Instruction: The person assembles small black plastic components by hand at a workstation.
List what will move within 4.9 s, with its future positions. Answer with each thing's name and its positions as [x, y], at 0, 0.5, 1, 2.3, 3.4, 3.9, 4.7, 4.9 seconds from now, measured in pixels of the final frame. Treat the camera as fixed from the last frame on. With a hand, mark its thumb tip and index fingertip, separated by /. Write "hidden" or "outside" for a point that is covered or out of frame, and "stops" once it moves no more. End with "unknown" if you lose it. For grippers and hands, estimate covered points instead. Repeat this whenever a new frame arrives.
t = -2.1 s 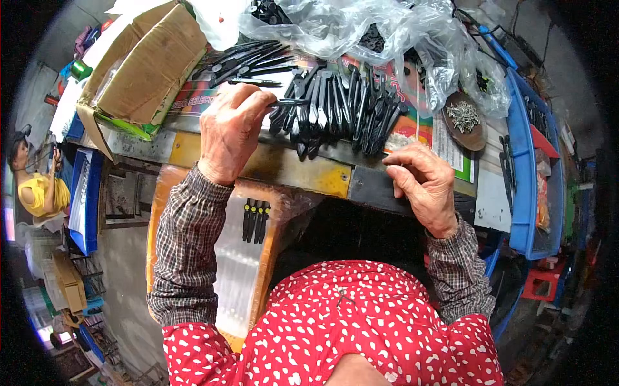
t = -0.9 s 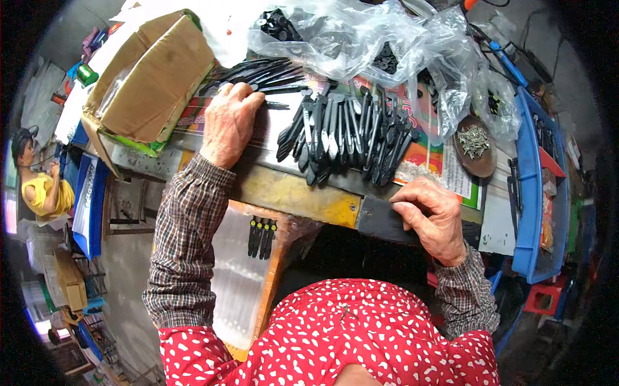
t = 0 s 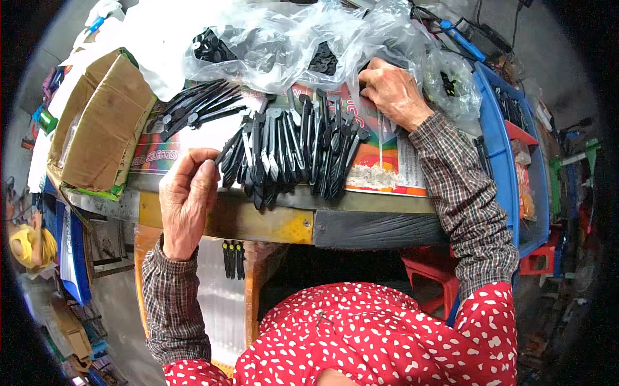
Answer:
long black plastic handle: [228, 147] [256, 177] [327, 215] [334, 253] [333, 252] [331, 248] [234, 160] [228, 150]
small black plastic clip: hidden [375, 114] [355, 207] [360, 232] [352, 238] [350, 236] hidden hidden
left hand: [211, 163]/[218, 157] [243, 200]/[245, 187] [318, 224]/[322, 213] [322, 248]/[325, 241] [318, 246]/[327, 238] [318, 244]/[325, 237] [222, 180]/[237, 166] [223, 175]/[243, 157]
right hand: [367, 90]/[363, 81] [384, 119]/[384, 106] [361, 214]/[357, 196] [360, 240]/[358, 225] [356, 241]/[353, 233] [354, 237]/[353, 230] [346, 226]/[348, 207] [345, 222]/[347, 207]

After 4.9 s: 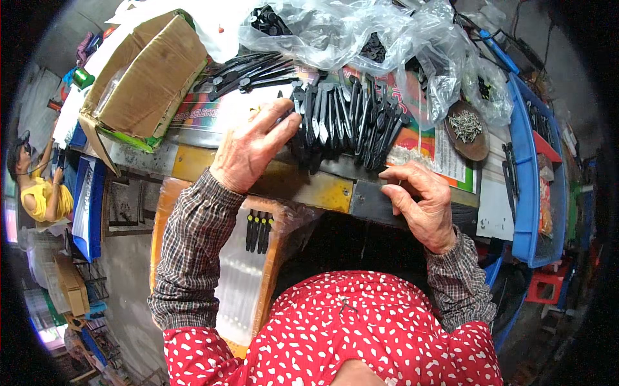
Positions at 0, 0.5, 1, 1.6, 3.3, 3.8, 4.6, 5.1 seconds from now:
long black plastic handle: [267, 83] [267, 83] [278, 83] [274, 93] [274, 92] [276, 91] stops
clear plastic bag of small black clips: [426, 62] [426, 62] [426, 62] [426, 62] [427, 75] [430, 75] [434, 68] [434, 60]
left hand: [270, 132]/[294, 116] [326, 127]/[344, 111] [263, 89]/[269, 82] [254, 99]/[256, 93] [263, 105]/[261, 97] [264, 104]/[263, 97] stops
right hand: [384, 192]/[387, 178] [382, 195]/[385, 183] [381, 197]/[384, 186] [424, 98]/[423, 93] [426, 34]/[435, 19] [437, 43]/[437, 39] [454, 6]/[459, 3] [430, 99]/[432, 93]

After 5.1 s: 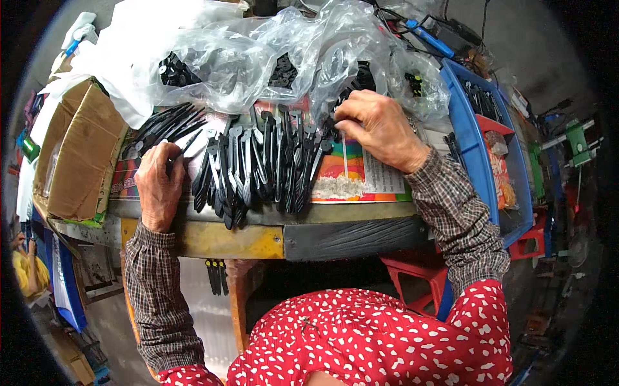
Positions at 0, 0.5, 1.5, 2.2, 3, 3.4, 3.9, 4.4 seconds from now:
long black plastic handle: [187, 146] [182, 142] [306, 228] [319, 253] stops
small black plastic clip: hidden hidden [345, 221] [339, 241] [331, 247] stops
left hand: [178, 158]/[174, 153] [174, 155]/[174, 142] [294, 247]/[293, 234] [297, 260]/[303, 253] [299, 258]/[307, 252] [298, 260]/[307, 252] [292, 265]/[305, 255] [294, 262]/[304, 253]
right hand: [341, 122]/[343, 115] [332, 119]/[338, 111] [348, 231]/[344, 217] [341, 247]/[337, 236] [335, 253]/[331, 243] [332, 254]/[329, 247] stops

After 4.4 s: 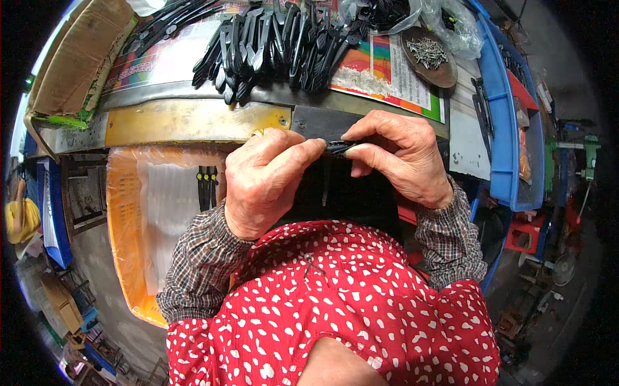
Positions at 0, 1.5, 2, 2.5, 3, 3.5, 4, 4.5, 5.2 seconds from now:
long black plastic handle: [332, 148] [325, 145] [325, 146] [256, 99] [203, 37] hidden hidden hidden hidden
small black plastic clip: [347, 145] [345, 142] [341, 144] [280, 105] hidden hidden hidden hidden hidden
long black plastic handle: hidden hidden hidden [190, 18] [190, 18] [202, 15] [207, 18] [199, 27] [192, 17]
left hand: [302, 160]/[319, 144] [301, 153]/[312, 139] [301, 159]/[310, 141] [221, 115]/[234, 88] [185, 68]/[204, 50] [189, 37]/[200, 23] [195, 33]/[198, 23] [188, 34]/[188, 31] [183, 39]/[187, 36]
right hand: [352, 153]/[345, 142] [347, 151]/[341, 136] [345, 151]/[342, 139] [339, 131]/[340, 110] [342, 121]/[341, 114] [341, 129]/[342, 119] [383, 56]/[381, 48] [375, 40]/[370, 32] [381, 47]/[374, 33]

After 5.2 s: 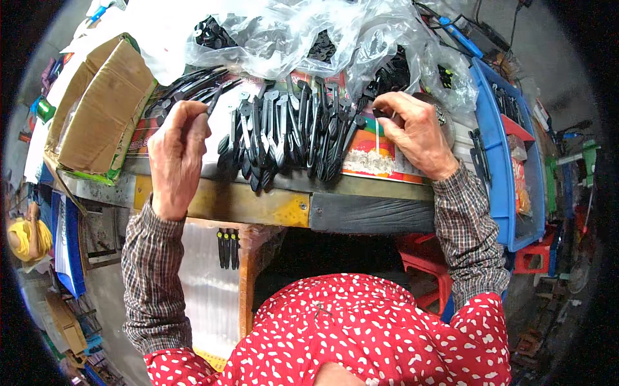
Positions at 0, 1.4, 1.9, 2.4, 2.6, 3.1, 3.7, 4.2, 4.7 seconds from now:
long black plastic handle: [213, 103] [336, 230] [339, 234] [337, 235] [339, 236] [336, 236] [289, 202] [242, 138] [238, 116]
small black plastic clip: [381, 113] [375, 204] [359, 216] [353, 219] [353, 220] [351, 224] [311, 185] [261, 132] hidden
left hand: [204, 118]/[207, 113] [316, 230]/[317, 218] [317, 233]/[324, 223] [316, 234]/[326, 223] [316, 235]/[327, 225] [318, 231]/[325, 223] [268, 197]/[273, 189] [221, 136]/[227, 127] [220, 143]/[241, 131]
right hand: [385, 119]/[378, 106] [373, 216]/[371, 199] [360, 226]/[358, 211] [357, 229]/[356, 214] [357, 227]/[354, 215] [354, 227]/[349, 217] [360, 213]/[360, 194] [356, 199]/[356, 192] [354, 206]/[356, 198]

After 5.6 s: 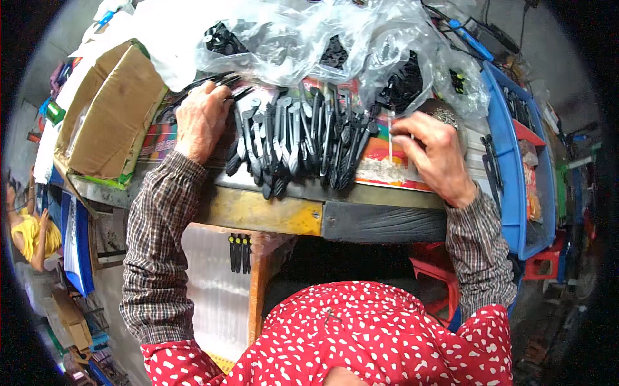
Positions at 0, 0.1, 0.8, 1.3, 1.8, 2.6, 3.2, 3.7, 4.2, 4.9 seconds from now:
long black plastic handle: [238, 96] [238, 96] [221, 94] [267, 153] [328, 220] [348, 248] [346, 247] [345, 242] [340, 243] [250, 143]
small black plastic clip: hidden hidden [377, 113] [388, 121] [376, 209] [364, 229] [360, 231] [359, 229] [354, 231] hidden
left hand: [225, 103]/[223, 97] [226, 104]/[224, 97] [214, 111]/[214, 109] [254, 171]/[254, 163] [317, 229]/[316, 216] [328, 244]/[335, 235] [329, 239]/[337, 232] [330, 238]/[336, 230] [323, 239]/[330, 230] [237, 153]/[249, 138]
right hand: [397, 139]/[398, 134] [396, 128]/[397, 122] [384, 112]/[381, 106] [396, 131]/[390, 117] [385, 212]/[376, 201] [368, 235]/[363, 222] [368, 233]/[362, 227] [365, 232]/[360, 223] [359, 235]/[358, 225] [358, 209]/[355, 195]

